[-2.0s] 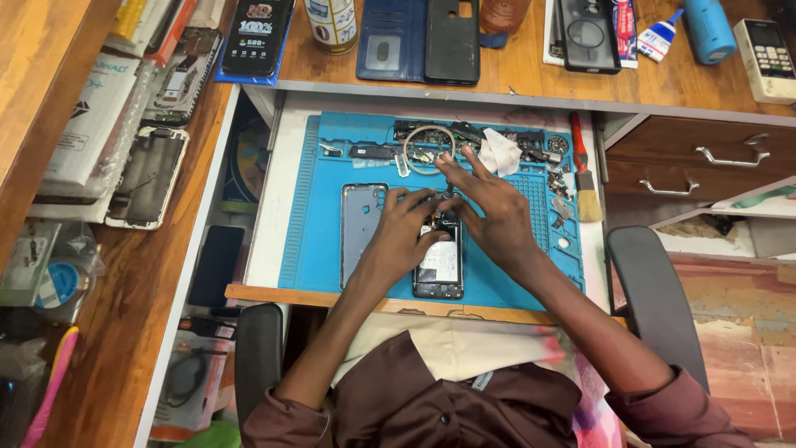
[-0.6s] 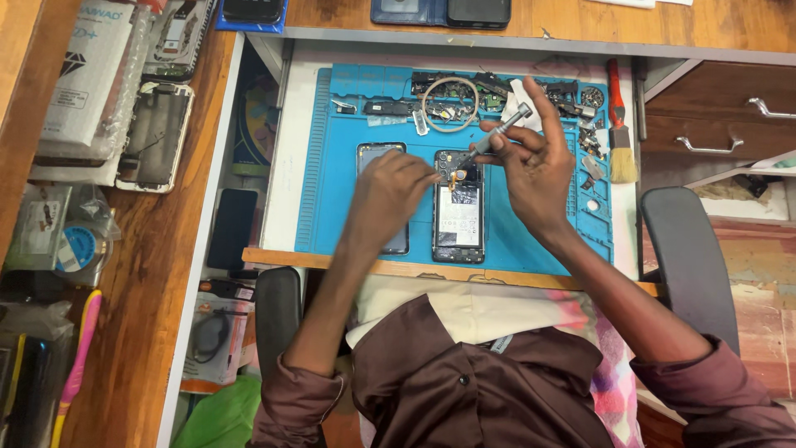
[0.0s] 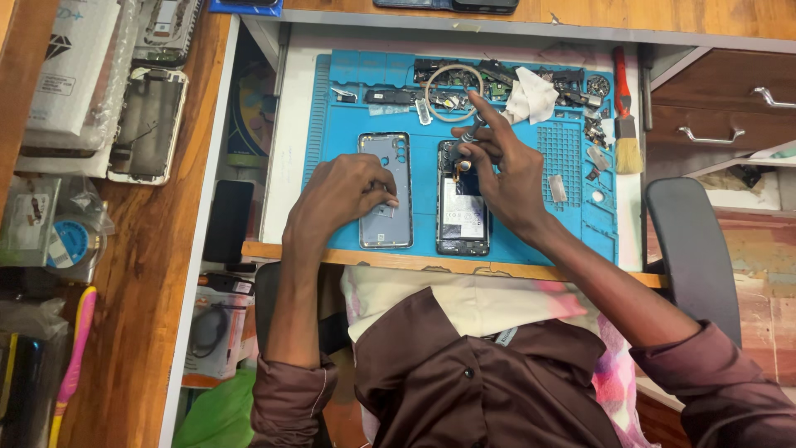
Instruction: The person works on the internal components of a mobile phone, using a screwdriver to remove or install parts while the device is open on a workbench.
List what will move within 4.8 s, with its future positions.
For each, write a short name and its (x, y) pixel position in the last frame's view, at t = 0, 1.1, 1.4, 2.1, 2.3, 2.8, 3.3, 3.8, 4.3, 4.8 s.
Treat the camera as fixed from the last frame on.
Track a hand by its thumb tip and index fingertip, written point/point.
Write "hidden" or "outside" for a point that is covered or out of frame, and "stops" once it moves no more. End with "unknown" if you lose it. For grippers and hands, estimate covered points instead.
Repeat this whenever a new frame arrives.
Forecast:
silver precision screwdriver: (470, 133) (458, 132) hidden hidden hidden hidden hidden hidden (461, 142) (461, 152)
left hand: (394, 204)/(391, 193) (380, 148)/(376, 143) (376, 156)/(374, 146) (385, 168)/(381, 163) (381, 170)/(379, 163) (375, 122)/(375, 132) (661, 196)/(709, 159) (462, 169)/(461, 163) (430, 174)/(430, 168) (439, 186)/(431, 174)
right hand: (466, 147)/(475, 94) (476, 158)/(439, 122) (470, 148)/(433, 132) (457, 159)/(427, 139) (461, 162)/(420, 146) (471, 157)/(432, 134) (492, 152)/(451, 114) (471, 159)/(456, 117) (482, 161)/(451, 123) (461, 159)/(466, 110)

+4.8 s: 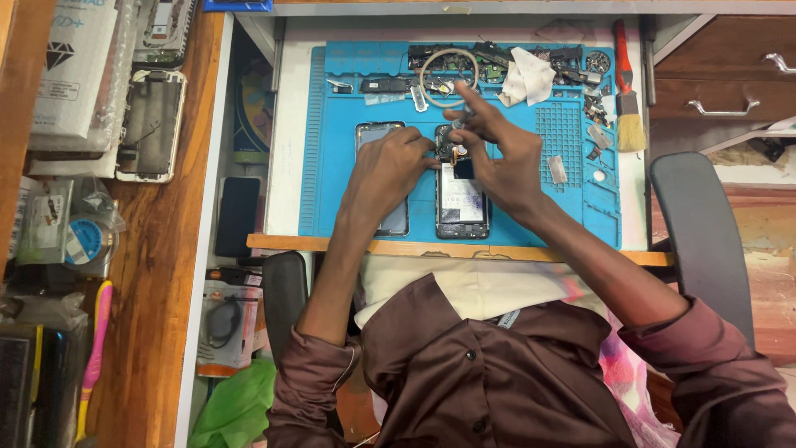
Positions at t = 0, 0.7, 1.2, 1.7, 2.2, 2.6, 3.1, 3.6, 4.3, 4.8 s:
silver precision screwdriver: (458, 127) (502, 88) (463, 91) (442, 120) (450, 116) (455, 119) (458, 122) (454, 116) (493, 73) (500, 123)
left hand: (438, 163)/(429, 151) (399, 178)/(392, 165) (395, 190)/(383, 175) (383, 157)/(381, 151) (376, 147)/(372, 144) (353, 135)/(358, 127) (358, 131)/(353, 134) (370, 137)/(368, 132) (421, 149)/(412, 147) (383, 168)/(370, 180)
right hand: (458, 135)/(461, 82) (496, 100)/(522, 47) (463, 109)/(465, 49) (433, 148)/(429, 116) (457, 128)/(443, 90) (458, 118)/(445, 98) (458, 132)/(448, 105) (477, 119)/(449, 87) (488, 83)/(508, 32) (492, 170)/(473, 131)

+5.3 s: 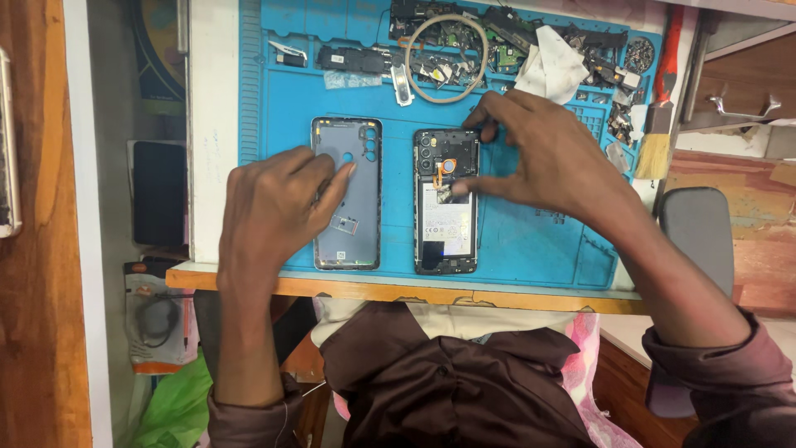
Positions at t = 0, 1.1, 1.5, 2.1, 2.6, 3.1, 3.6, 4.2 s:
black plastic motherboard cover: (446, 153) (457, 161) (461, 154) (471, 152) (459, 155) (456, 152) stops
left hand: (347, 172)/(327, 179) (471, 204)/(457, 128) (470, 179)/(463, 130) (450, 174)/(454, 139) (455, 202)/(453, 190) (450, 195)/(446, 148) (440, 194)/(447, 151) (434, 185)/(432, 170)
right hand: (463, 194)/(478, 126) (480, 167)/(471, 151) (479, 158)/(476, 145) (482, 148)/(484, 133) (476, 163)/(470, 119) (469, 179)/(471, 123) (475, 176)/(466, 121) (465, 172)/(472, 119)

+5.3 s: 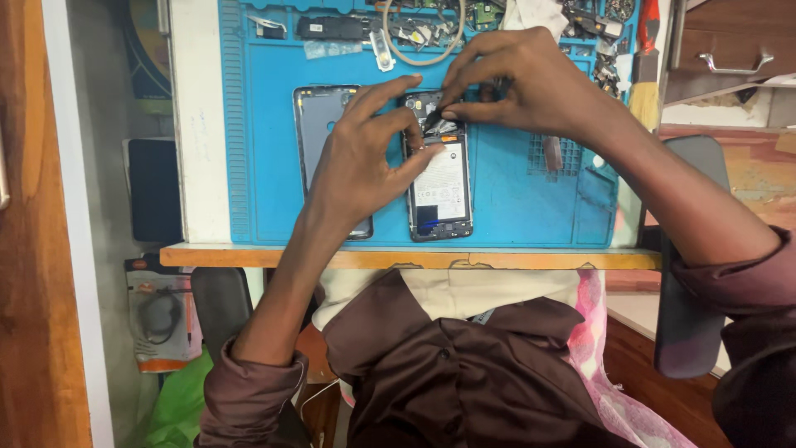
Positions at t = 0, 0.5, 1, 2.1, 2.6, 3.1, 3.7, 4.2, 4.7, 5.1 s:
silver precision screwdriver: (495, 85) (480, 81) (488, 75) (503, 78) (490, 77) (499, 79) (522, 26) (523, 25) (523, 24) (525, 31)
black plastic motherboard cover: (433, 115) (440, 105) (450, 94) hidden (445, 94) (431, 80) (447, 26) (449, 26) (451, 30) (445, 32)
fingerprint sensor with orange flex cable: hidden hidden hidden hidden (432, 126) (427, 119) (423, 120) (428, 121) (415, 129) (403, 135)
left hand: (433, 151)/(407, 146) (438, 132)/(442, 87) (435, 133)/(456, 80) (423, 118)/(453, 83) (444, 144)/(465, 81) (441, 147)/(436, 55) (414, 132)/(411, 118) (408, 128)/(413, 116) (384, 127)/(411, 88) (382, 126)/(389, 123)
right hand: (454, 114)/(449, 99) (451, 113)/(444, 89) (458, 104)/(453, 67) (476, 137)/(462, 62) (472, 125)/(461, 83) (471, 99)/(461, 72) (490, 35)/(488, 19) stops

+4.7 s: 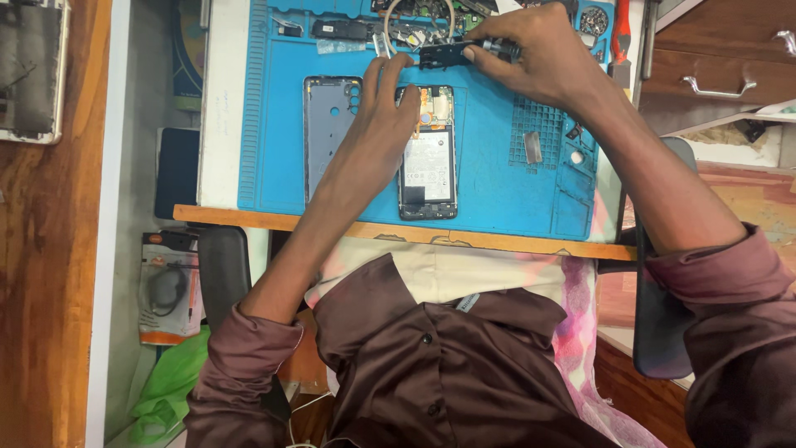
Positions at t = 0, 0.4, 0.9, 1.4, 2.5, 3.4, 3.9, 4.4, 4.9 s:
silver precision screwdriver: (500, 47) (500, 51) (398, 80) (378, 95) (499, 152) (505, 137) (497, 139) (467, 178) (474, 177)
opened phone with white battery: (428, 152) (428, 152) (428, 152) (428, 152) (425, 148) (430, 129) stops
black plastic motherboard cover: (445, 56) (439, 56) (346, 67) (335, 94) stops
fingerprint sensor with orange flex cable: (409, 125) (399, 129) (303, 90) (318, 134) (328, 141) stops
left hand: (384, 127)/(407, 93) (381, 119)/(386, 114) (285, 82)/(281, 76) (300, 128)/(303, 116) (428, 222)/(432, 156) (435, 199)/(425, 124) (435, 202)/(454, 142) (434, 201)/(442, 151) (435, 204)/(422, 148)
right hand: (472, 55)/(476, 41) (469, 55)/(473, 43) (362, 78)/(368, 65) (357, 129)/(349, 81) (490, 162)/(522, 104) (488, 148)/(532, 86) (484, 154)/(515, 98) (454, 181)/(464, 162) (456, 180)/(477, 169)

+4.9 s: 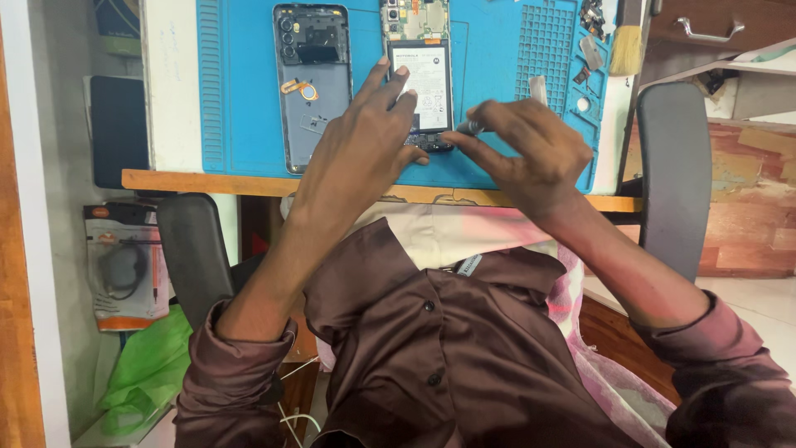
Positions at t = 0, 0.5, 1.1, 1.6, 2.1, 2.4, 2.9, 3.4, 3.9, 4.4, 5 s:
silver precision screwdriver: (474, 126) (463, 138) (479, 113) (485, 116) (484, 113) (482, 113) (483, 111) (485, 108) (485, 108) (488, 104) (478, 111)
left hand: (426, 160)/(410, 95) (422, 159)/(414, 96) (423, 160)/(412, 95) (423, 168)/(414, 95) (423, 160)/(414, 91) (422, 161)/(414, 90) (421, 160)/(414, 93) (393, 157)/(405, 117) (391, 142)/(403, 110) (381, 142)/(405, 109) (382, 146)/(404, 113)
right hand: (452, 130)/(478, 116) (479, 136)/(455, 134) (497, 107)/(488, 89) (526, 96)/(490, 70) (486, 116)/(492, 68) (504, 113)/(493, 66) (500, 115)/(493, 68) (512, 105)/(498, 50) (480, 118)/(497, 57) (477, 115)/(493, 53) (528, 87)/(488, 58)

